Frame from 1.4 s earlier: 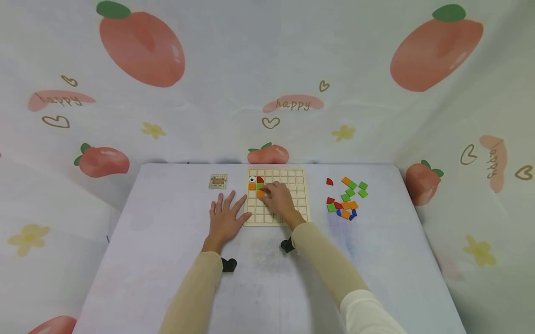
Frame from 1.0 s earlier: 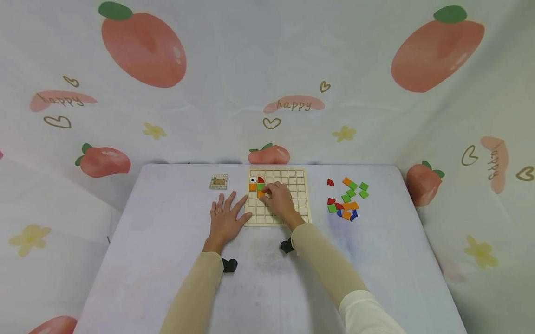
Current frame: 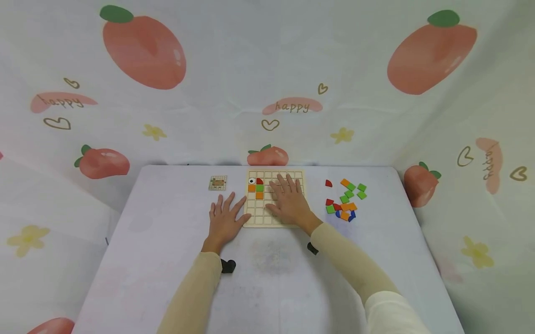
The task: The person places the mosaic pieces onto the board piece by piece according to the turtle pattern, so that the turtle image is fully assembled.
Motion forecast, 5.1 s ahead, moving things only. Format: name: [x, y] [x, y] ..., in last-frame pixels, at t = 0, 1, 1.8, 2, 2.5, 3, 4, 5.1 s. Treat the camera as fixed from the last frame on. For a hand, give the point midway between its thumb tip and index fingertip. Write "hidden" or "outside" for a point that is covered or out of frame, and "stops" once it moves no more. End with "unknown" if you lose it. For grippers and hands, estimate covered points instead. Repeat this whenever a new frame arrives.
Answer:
red quarter-circle tile: [329, 184] hidden [328, 183] [328, 183] [327, 183] [316, 184] [293, 190] [262, 199]
right hand: [266, 193] [311, 185] [326, 184] [326, 185] [324, 188] [313, 187] [288, 194] [259, 202]

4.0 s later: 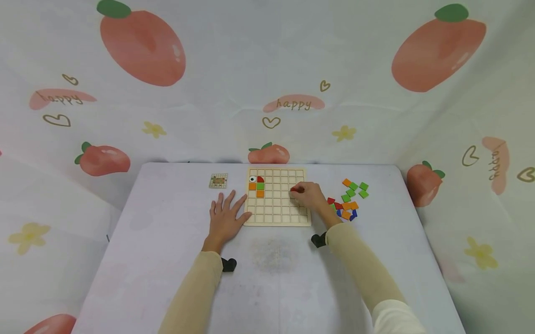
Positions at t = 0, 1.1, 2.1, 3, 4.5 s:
red quarter-circle tile: [294, 189] [262, 198] stops
right hand: [289, 193] [260, 201] [258, 203] [266, 197] [324, 198]

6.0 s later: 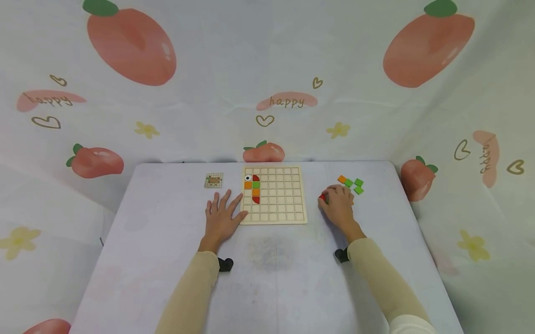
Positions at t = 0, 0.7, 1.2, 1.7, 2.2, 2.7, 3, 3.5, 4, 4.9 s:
red quarter-circle tile: [323, 197] [309, 189] [299, 186] [286, 184] [269, 183] [265, 184] stops
right hand: [321, 198] [304, 190] [295, 186] [282, 184] [267, 181] [261, 183] [261, 182] [262, 186] [266, 186] [300, 195]

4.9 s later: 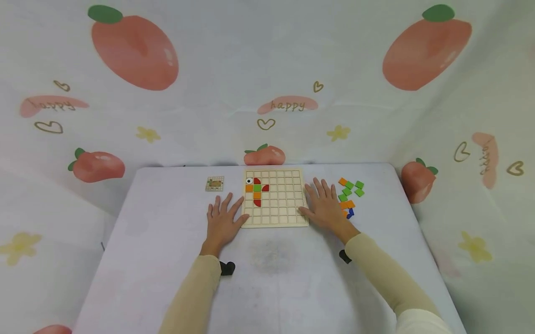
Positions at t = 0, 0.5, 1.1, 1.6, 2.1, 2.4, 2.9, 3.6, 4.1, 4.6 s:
green square tile: [329, 208] [329, 208] [329, 208] [324, 205] [304, 202] [289, 199] [269, 195] stops
right hand: [301, 197] [323, 203] [326, 210] [323, 208] [302, 203] [287, 201] [266, 197] [262, 196] [262, 196] [266, 193]

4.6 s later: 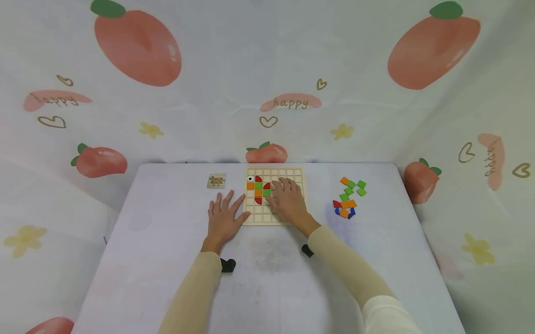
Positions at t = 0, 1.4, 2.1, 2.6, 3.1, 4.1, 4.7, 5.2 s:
orange square tile: [344, 181] hidden [344, 181] [343, 181] [334, 179] [296, 187] [272, 200] [268, 202]
right hand: [267, 191] [325, 181] [345, 182] [345, 182] [334, 180] [294, 188] [270, 202] [264, 203]

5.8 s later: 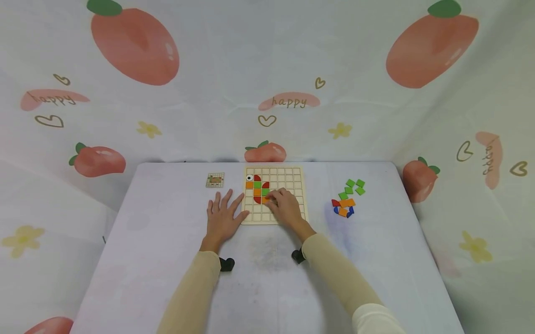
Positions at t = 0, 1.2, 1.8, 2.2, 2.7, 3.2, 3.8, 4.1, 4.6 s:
blue quarter-circle tile: [336, 210] [336, 210] [336, 210] [336, 210] [336, 210] [334, 209] [324, 208] [323, 207] [317, 202]
right hand: [263, 202] [285, 199] [319, 202] [337, 209] [337, 212] [334, 213] [325, 211] [321, 210] [313, 204]

